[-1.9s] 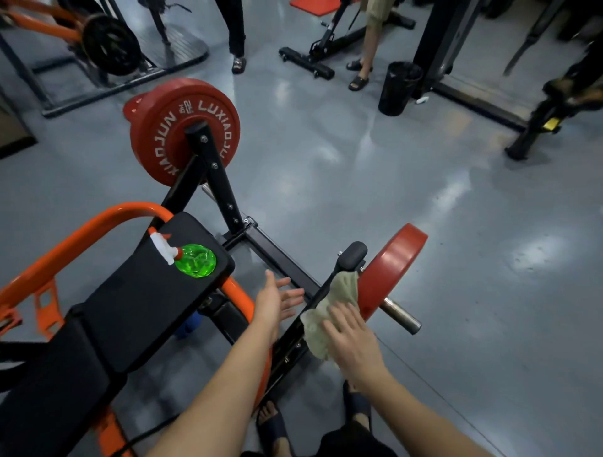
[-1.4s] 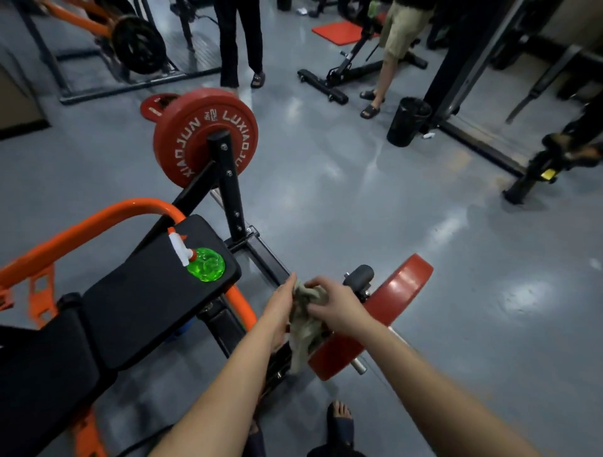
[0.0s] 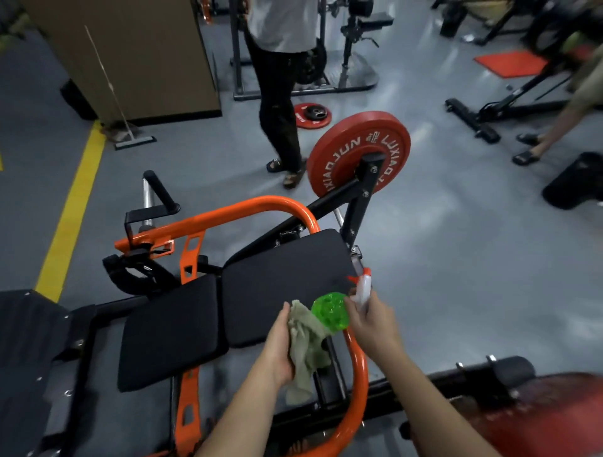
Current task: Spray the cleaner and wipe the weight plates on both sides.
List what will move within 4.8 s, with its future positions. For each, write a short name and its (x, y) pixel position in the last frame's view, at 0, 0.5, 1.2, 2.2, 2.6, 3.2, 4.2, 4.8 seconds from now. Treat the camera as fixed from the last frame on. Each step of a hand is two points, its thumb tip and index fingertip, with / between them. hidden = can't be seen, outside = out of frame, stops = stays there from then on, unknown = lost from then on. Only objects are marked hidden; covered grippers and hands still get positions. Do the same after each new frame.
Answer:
pale green cloth: (305, 349) outside outside (506, 440) (384, 338) (251, 325) (388, 346) outside
green spray bottle: (336, 308) outside outside outside (448, 406) (352, 286) (326, 282) (326, 282)
left hand: (291, 302)/(320, 320) (563, 450)/outside (514, 438)/outside (499, 391)/(513, 407) (390, 296)/(406, 315) (248, 298)/(258, 304) (389, 314)/(380, 318) (602, 373)/(576, 356)
right hand: (348, 298)/(354, 301) outside outside outside (465, 378)/(454, 361) (345, 256)/(352, 259) (389, 361)/(397, 317) outside

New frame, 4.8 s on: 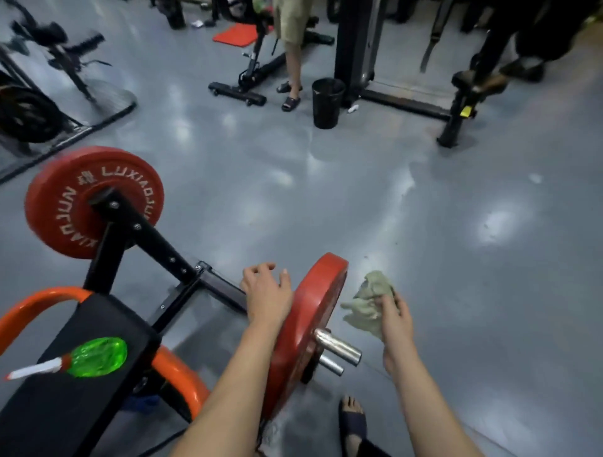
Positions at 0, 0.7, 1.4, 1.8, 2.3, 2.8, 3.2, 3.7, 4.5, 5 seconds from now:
pale green cloth: (369, 302) (317, 347) (337, 305) (326, 333) (335, 313) (337, 310) (357, 279) (351, 281) (340, 305) (347, 287)
red weight plate: (306, 332) (316, 321) (311, 314) (311, 316) (309, 314) (309, 315) (308, 317) (306, 318) (306, 327) (309, 316)
left hand: (282, 274)/(272, 271) (304, 281)/(302, 298) (302, 280)/(301, 297) (301, 282)/(300, 299) (302, 280)/(302, 297) (302, 281)/(302, 298) (301, 282)/(299, 299) (299, 285)/(300, 302) (260, 292)/(275, 312) (306, 272)/(301, 297)
right hand: (379, 299)/(377, 293) (318, 355)/(316, 343) (336, 295)/(337, 305) (322, 328)/(323, 332) (337, 302)/(333, 305) (338, 308)/(333, 309) (358, 279)/(367, 279) (350, 279)/(351, 272) (342, 302)/(341, 296) (349, 282)/(349, 277)

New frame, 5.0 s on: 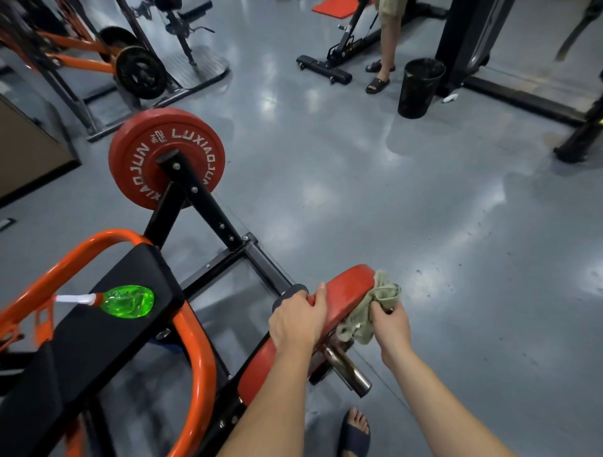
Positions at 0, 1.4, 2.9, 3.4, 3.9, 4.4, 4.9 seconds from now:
pale green cloth: (368, 309) (330, 358) (355, 327) (370, 311) (374, 307) (371, 312) (381, 305)
left hand: (321, 283)/(311, 307) (313, 288)/(308, 308) (276, 291)/(279, 310) (308, 279)/(304, 308) (302, 285)/(303, 309) (299, 287)/(303, 309) (294, 289)/(300, 312)
right hand: (372, 305)/(374, 299) (339, 351)/(334, 349) (356, 319)/(360, 313) (372, 306)/(370, 305) (386, 295)/(384, 297) (379, 299)/(371, 300) (384, 297)/(377, 296)

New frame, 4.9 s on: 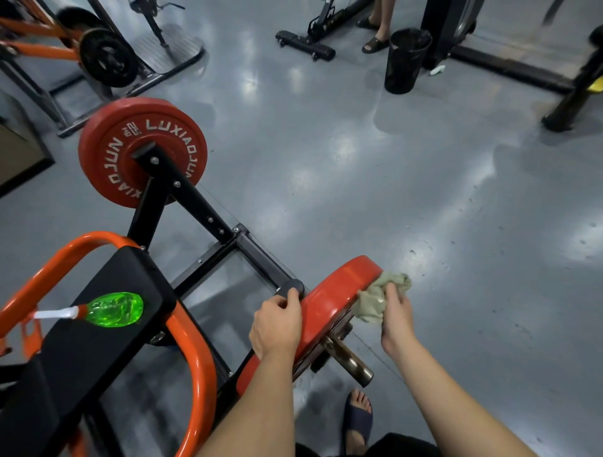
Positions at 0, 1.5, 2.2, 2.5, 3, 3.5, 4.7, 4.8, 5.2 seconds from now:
pale green cloth: (380, 296) (314, 374) (319, 368) (341, 339) (364, 308) (357, 312) (350, 327) (332, 349) (351, 324)
left hand: (289, 287)/(297, 310) (282, 288)/(285, 292) (300, 286)/(303, 306) stops
right hand: (383, 287)/(376, 286) (319, 364)/(318, 360) (323, 348)/(323, 346) (347, 328)/(350, 317) (372, 288)/(370, 292) (367, 292)/(363, 298) (355, 314)/(350, 316) (337, 338)/(329, 340) (362, 315)/(360, 314)

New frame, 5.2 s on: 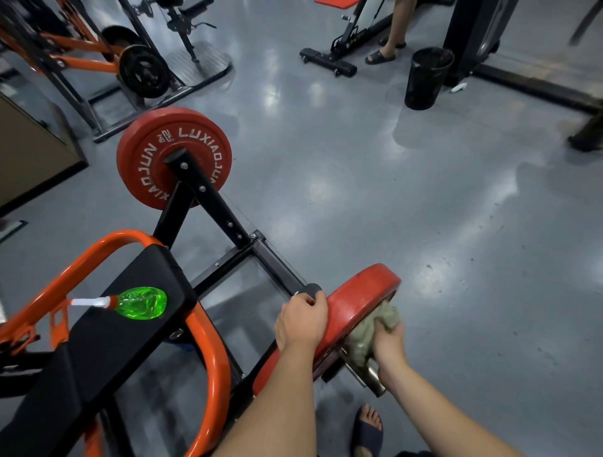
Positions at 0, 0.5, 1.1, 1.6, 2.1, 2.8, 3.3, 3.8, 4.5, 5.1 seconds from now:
pale green cloth: (368, 331) (376, 324) (364, 339) (367, 331) (371, 322) (355, 347) (344, 357) (371, 330) (344, 359) (353, 344)
left hand: (317, 291)/(321, 312) (316, 291)/(320, 310) (314, 291)/(317, 304) (278, 333)/(289, 345) (315, 288)/(317, 298) (323, 288)/(321, 309) (322, 289)/(319, 309) (321, 289)/(323, 309) (320, 291)/(321, 311) (304, 301)/(310, 319)
right hand: (380, 323)/(377, 322) (386, 312)/(383, 310) (372, 326)/(371, 324) (374, 322)/(378, 316) (384, 300)/(383, 298) (367, 331)/(356, 334) (357, 336)/(346, 342) (380, 314)/(371, 317) (352, 352)/(350, 346) (359, 333)/(358, 326)

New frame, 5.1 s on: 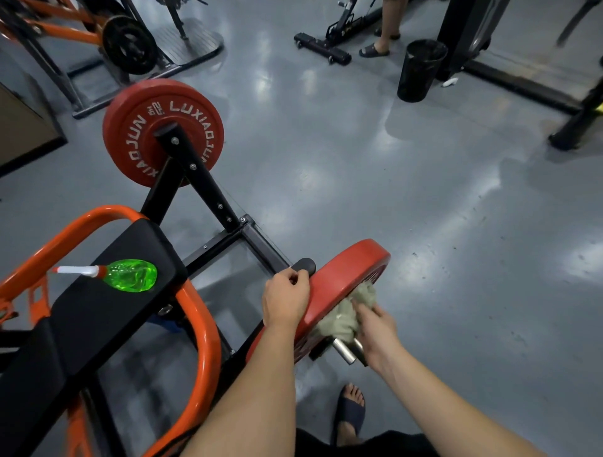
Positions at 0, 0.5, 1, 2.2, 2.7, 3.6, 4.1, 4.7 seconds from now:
pale green cloth: (345, 315) (321, 350) (343, 329) (361, 276) (338, 341) (320, 346) (344, 318) (365, 295)
red weight plate: (325, 299) (320, 310) (329, 299) (329, 290) (329, 297) (313, 316) (333, 290) (334, 292)
left hand: (299, 272)/(305, 289) (267, 294)/(285, 314) (296, 244)/(316, 270) (318, 251)/(312, 284) (306, 264)/(305, 281) (266, 309)/(270, 328) (317, 263)/(319, 278) (321, 261)/(323, 278)
right hand: (352, 304)/(350, 299) (328, 334)/(327, 329) (353, 318)/(349, 311) (354, 291)/(359, 274) (343, 351)/(330, 335) (322, 340)/(322, 331) (346, 309)/(345, 302) (377, 276)/(375, 282)

